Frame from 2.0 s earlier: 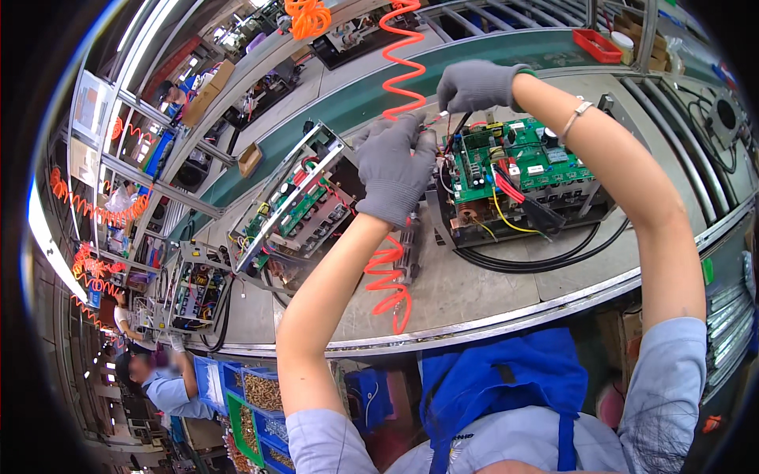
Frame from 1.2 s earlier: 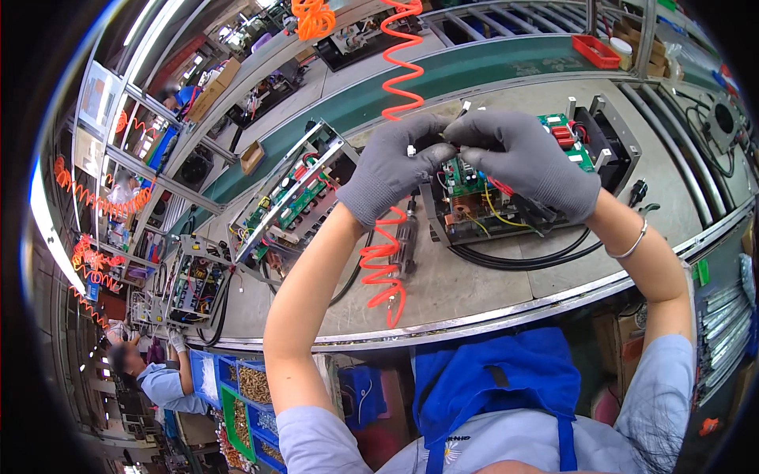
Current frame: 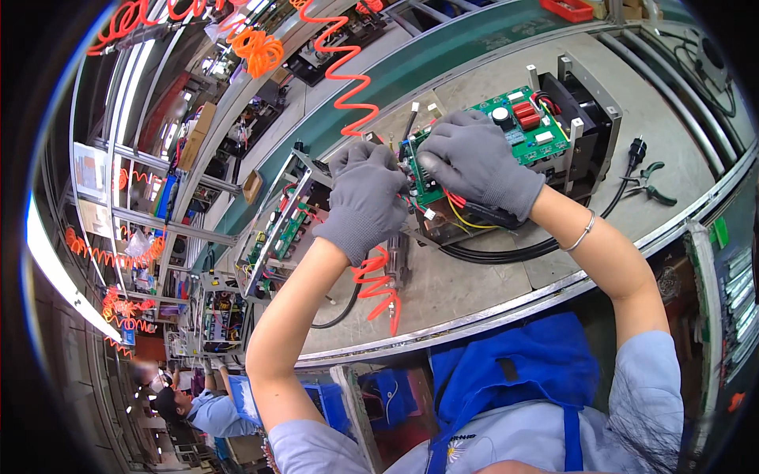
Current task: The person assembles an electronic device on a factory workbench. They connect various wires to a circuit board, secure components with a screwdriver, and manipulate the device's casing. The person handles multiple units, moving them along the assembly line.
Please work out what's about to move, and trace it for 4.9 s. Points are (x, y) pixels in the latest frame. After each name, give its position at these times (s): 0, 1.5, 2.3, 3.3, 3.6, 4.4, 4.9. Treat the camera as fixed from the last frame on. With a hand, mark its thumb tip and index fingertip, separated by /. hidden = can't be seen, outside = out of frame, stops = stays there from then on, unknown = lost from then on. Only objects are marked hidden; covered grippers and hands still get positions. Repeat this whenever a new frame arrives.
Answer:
black-sleeved wire with white connector: (410, 122) (410, 122) (410, 122) (403, 134) (404, 158) stops
left hand: (396, 200)/(401, 188) (360, 136)/(370, 133) (390, 129)/(394, 131) (380, 153)/(386, 145) (391, 157)/(393, 151) (390, 151)/(390, 150) (392, 156)/(385, 145)
right hand: (428, 160)/(433, 152) (429, 159)/(437, 151) (431, 125)/(422, 107) (407, 120)/(405, 114) (417, 157)/(409, 151) stops

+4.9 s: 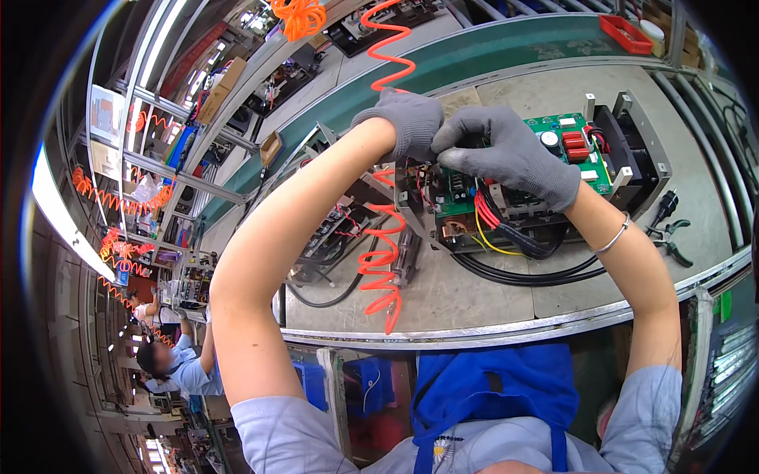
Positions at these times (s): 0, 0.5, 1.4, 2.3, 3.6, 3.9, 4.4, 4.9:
grey front control panel: (404, 197) (404, 197) (404, 197) (446, 186) (427, 181) (424, 187) (428, 186) (404, 200)
black-sleeved wire with white connector: (434, 160) (437, 154) (443, 144) (417, 149) hidden hidden (419, 148) (413, 183)
left hand: (424, 152)/(418, 137) (430, 156)/(436, 142) (363, 190)/(357, 173) (449, 183)/(454, 177) (449, 190)/(451, 175) (443, 194)/(448, 190) (443, 191)/(451, 186) (402, 203)/(400, 190)
right hand: (450, 160)/(442, 151) (451, 161)/(445, 154) (462, 131)/(455, 121) (427, 126)/(426, 118) (437, 257)/(428, 247) (432, 179)/(433, 165) (420, 128)/(426, 117) (432, 175)/(437, 167)

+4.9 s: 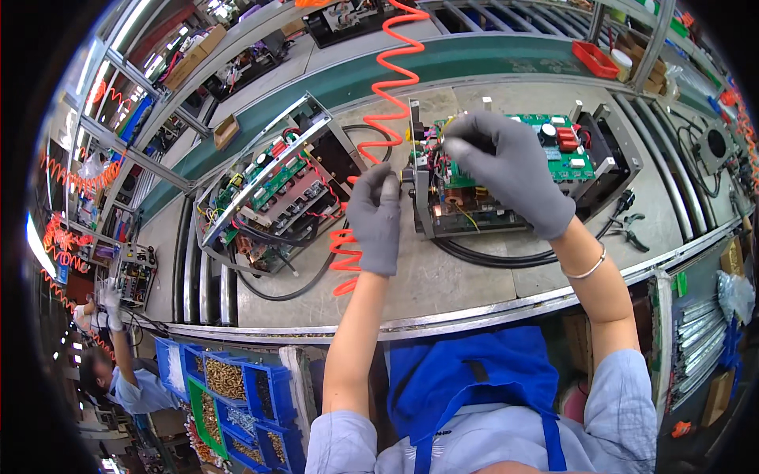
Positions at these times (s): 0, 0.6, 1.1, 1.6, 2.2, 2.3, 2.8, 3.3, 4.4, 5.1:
black-sleeved wire with white connector: (436, 148) (442, 145) (440, 105) (431, 103) (418, 116) (433, 129) (435, 121) (437, 124) (442, 138) (447, 136)
left hand: (396, 180)/(392, 167) (434, 149)/(448, 127) (442, 110)/(443, 102) (431, 109)/(433, 103) (421, 120)/(421, 109) (430, 129)/(430, 117) (472, 209)/(450, 188) (439, 192)/(454, 197) (462, 197)/(479, 177) (492, 194)/(456, 155)
right hand: (456, 143)/(454, 139) (475, 154)/(473, 131) (453, 190)/(462, 159) (446, 179)/(462, 150) (431, 138)/(436, 127) (442, 128)/(429, 117) (444, 114)/(433, 115) (451, 125)/(433, 119) (453, 123)/(448, 125) (456, 124)/(444, 127)

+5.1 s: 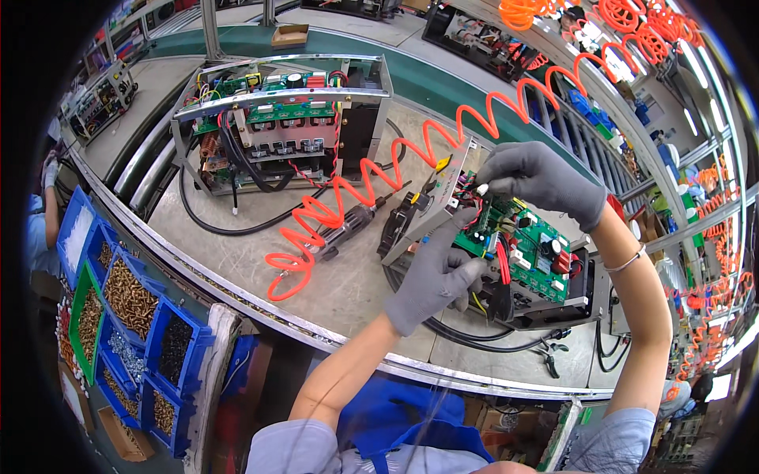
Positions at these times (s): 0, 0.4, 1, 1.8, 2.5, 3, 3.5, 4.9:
grey front control panel: (436, 199) (435, 199) (434, 203) (433, 195) (481, 174) stops
black-sleeved wire with white connector: (479, 193) (465, 199) (457, 207) hidden hidden hidden hidden hidden
left hand: (483, 268)/(469, 212) (472, 257)/(462, 219) (437, 225)/(449, 228) (424, 257)/(418, 230) (433, 220)/(447, 204) (443, 187)/(464, 171) (445, 202)/(457, 198) (435, 199)/(452, 196)
right hand: (495, 189)/(482, 184) (482, 194)/(470, 193) (469, 211)/(454, 206) (511, 243)/(510, 224) (407, 350)/(412, 336) (417, 386)/(422, 381) (413, 381)/(417, 375) (449, 183)/(455, 185)

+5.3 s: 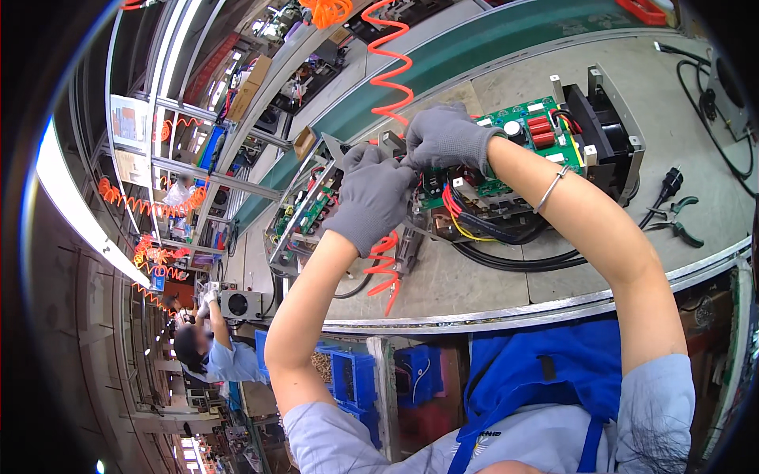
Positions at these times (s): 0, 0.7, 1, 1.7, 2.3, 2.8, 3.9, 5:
grey front control panel: (391, 145) (391, 145) (391, 145) (391, 145) (389, 180) (412, 181) (441, 183) (438, 182)
left hand: (400, 193)/(406, 182) (405, 197)/(408, 189) (408, 198)/(410, 187) (413, 198)/(413, 188) (433, 204)/(366, 185) (442, 222)/(415, 208) (488, 226)/(464, 206) (481, 216)/(465, 204)
right hand: (410, 166)/(422, 157) (411, 168)/(423, 159) (409, 167)/(423, 160) (399, 140)/(408, 134) (554, 266)/(551, 256) (626, 217)/(644, 177) (503, 235)/(501, 219) (518, 287)/(512, 266)

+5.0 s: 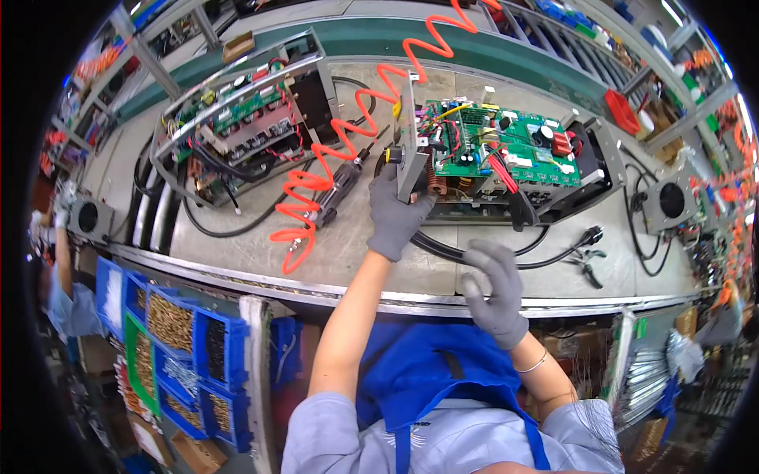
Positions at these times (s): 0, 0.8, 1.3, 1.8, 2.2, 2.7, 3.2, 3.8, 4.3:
grey front control panel: (409, 140) (394, 139) (406, 149) (401, 151) (389, 142) (387, 142) (390, 143) (416, 141) (413, 137)
left hand: (432, 193)/(419, 175) (405, 195)/(386, 185) (394, 209)/(396, 193) (394, 189)/(392, 178) (397, 183)/(389, 178) (390, 182)/(382, 174) (393, 154)/(381, 144) (416, 172)/(407, 153) (408, 224)/(393, 207)
right hand: (474, 273)/(477, 251) (421, 213)/(412, 217) (418, 206)/(409, 209) (415, 205)/(406, 207) (405, 201)/(395, 203) (401, 194)/(393, 202) (439, 252)/(436, 249) (462, 241)/(461, 232) (472, 244)/(466, 232)

